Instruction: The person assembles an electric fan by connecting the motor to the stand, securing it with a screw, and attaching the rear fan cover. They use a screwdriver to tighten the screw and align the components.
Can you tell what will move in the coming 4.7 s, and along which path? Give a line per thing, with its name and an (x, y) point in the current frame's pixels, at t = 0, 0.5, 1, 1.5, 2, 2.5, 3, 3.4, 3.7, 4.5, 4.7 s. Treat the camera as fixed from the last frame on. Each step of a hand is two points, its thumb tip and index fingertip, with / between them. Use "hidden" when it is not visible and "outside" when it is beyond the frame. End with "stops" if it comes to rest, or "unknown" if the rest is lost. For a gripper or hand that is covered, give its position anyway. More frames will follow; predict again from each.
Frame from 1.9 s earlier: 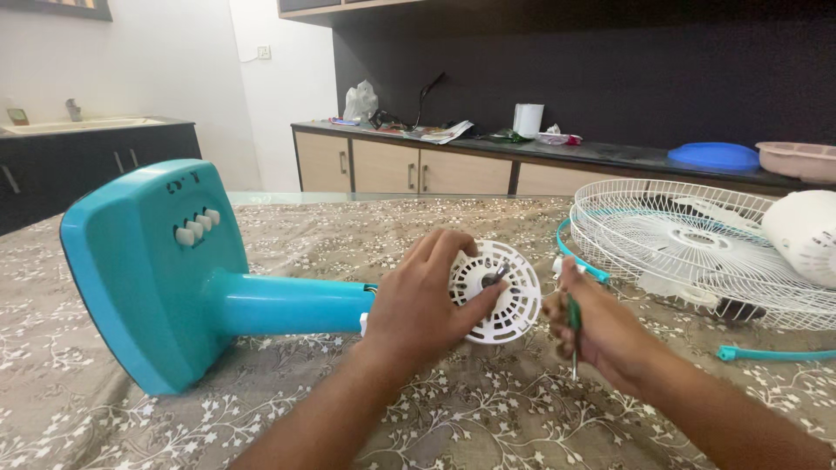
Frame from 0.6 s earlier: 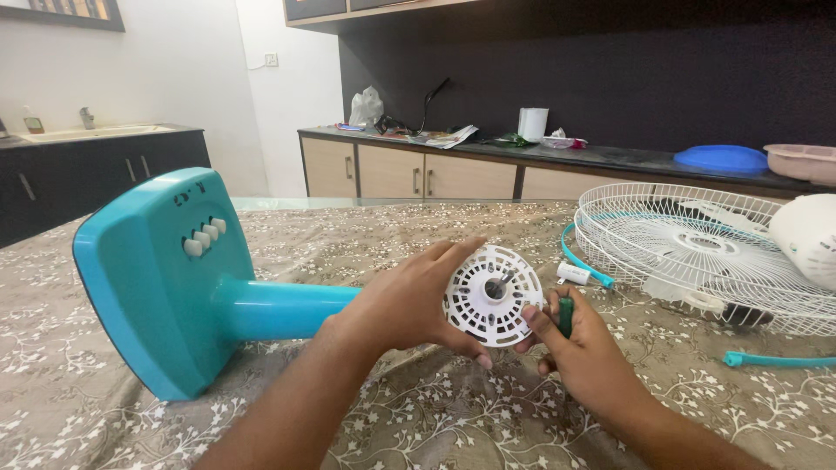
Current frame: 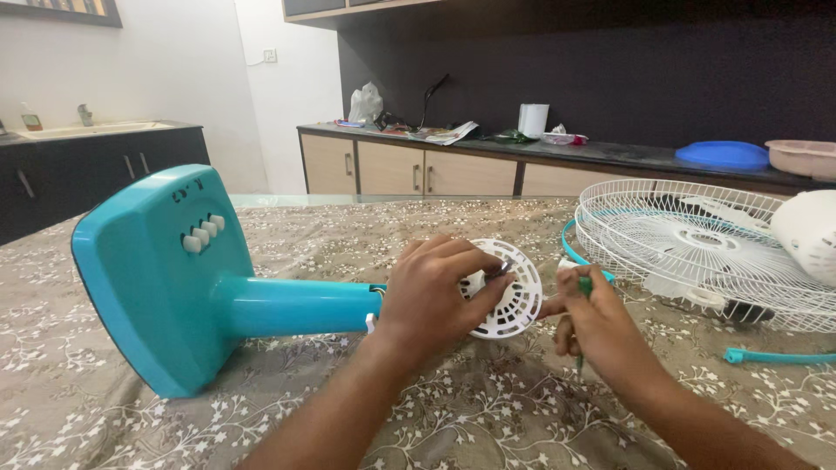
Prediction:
green screwdriver: (583, 307) (647, 314) (633, 319) (640, 317) (633, 326) hidden hidden hidden (655, 345) stops
small metal screw: hidden hidden hidden hidden hidden hidden hidden (559, 281) (518, 292) (512, 297) (513, 297)
right hand: (567, 277)/(555, 294) (616, 322)/(610, 301) (617, 328)/(611, 318) (622, 321)/(618, 287) (613, 335)/(613, 330) (619, 329)/(622, 323) (585, 321)/(577, 305) (579, 283)/(565, 278) (539, 300)/(529, 287) (522, 314)/(523, 297) (522, 313)/(524, 295)

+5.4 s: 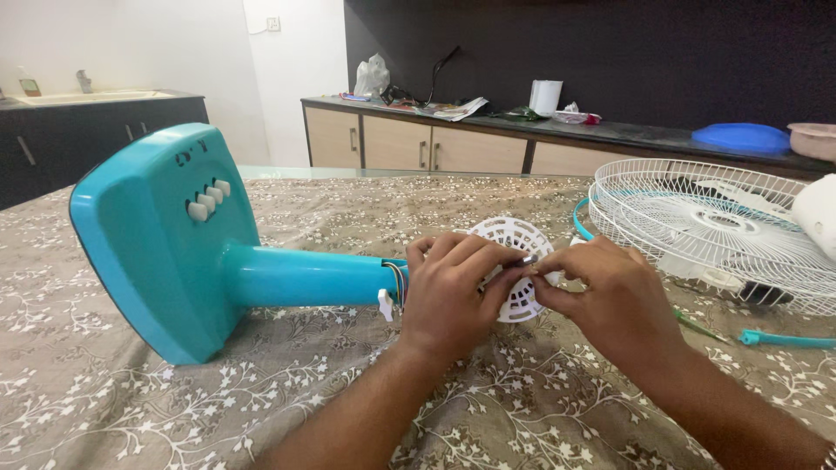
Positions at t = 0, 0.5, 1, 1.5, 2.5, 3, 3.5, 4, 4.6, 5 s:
green screwdriver: (687, 321) (687, 321) (687, 321) (687, 321) (687, 321) (687, 321) (687, 321) (687, 321) (649, 297) (663, 244)
right hand: (535, 293)/(539, 277) (535, 294)/(537, 278) (537, 287)/(545, 262) (533, 289)/(540, 266) (539, 289)/(544, 269) (534, 286)/(545, 269) (536, 284)/(541, 265) (537, 281)/(546, 267) (640, 304)/(643, 292) (663, 239)/(666, 229)

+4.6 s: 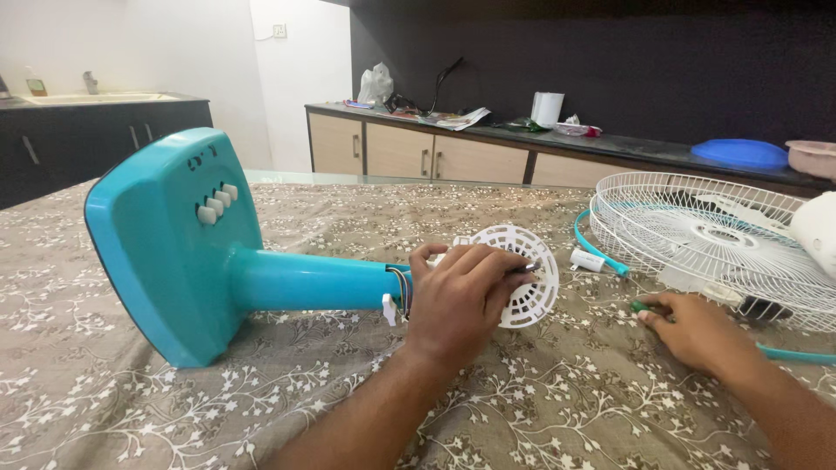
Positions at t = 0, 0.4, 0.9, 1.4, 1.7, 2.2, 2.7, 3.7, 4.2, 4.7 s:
teal fan stand with motor: (230, 264) (231, 260) (229, 263) (238, 248) (245, 252) (242, 257) (240, 260) stops
round white slotted motor cover: (512, 275) (513, 274) (510, 277) (518, 259) (521, 259) (518, 261) (512, 264) stops
green screwdriver: (649, 309) (665, 257) (591, 272) (593, 222) (596, 221) (575, 235) (567, 233) (565, 235) (560, 238) (556, 244)
small metal screw: hidden (535, 284) (534, 270) (533, 257) (542, 252) (544, 257) (536, 259) stops
left hand: (525, 276)/(521, 268) (525, 276)/(521, 268) (519, 279)/(520, 268) (521, 254)/(519, 245) (525, 248)/(519, 236) (527, 253)/(519, 243) (519, 254)/(510, 245) (519, 261)/(512, 250) stops
right hand: (640, 316)/(643, 305) (665, 252)/(668, 243) (599, 257)/(603, 245) (597, 215)/(612, 203) (581, 221)/(606, 195) (574, 238)/(575, 204) (573, 235)/(579, 195) (583, 228)/(572, 200) (560, 238)/(559, 207) (557, 245)/(552, 216)

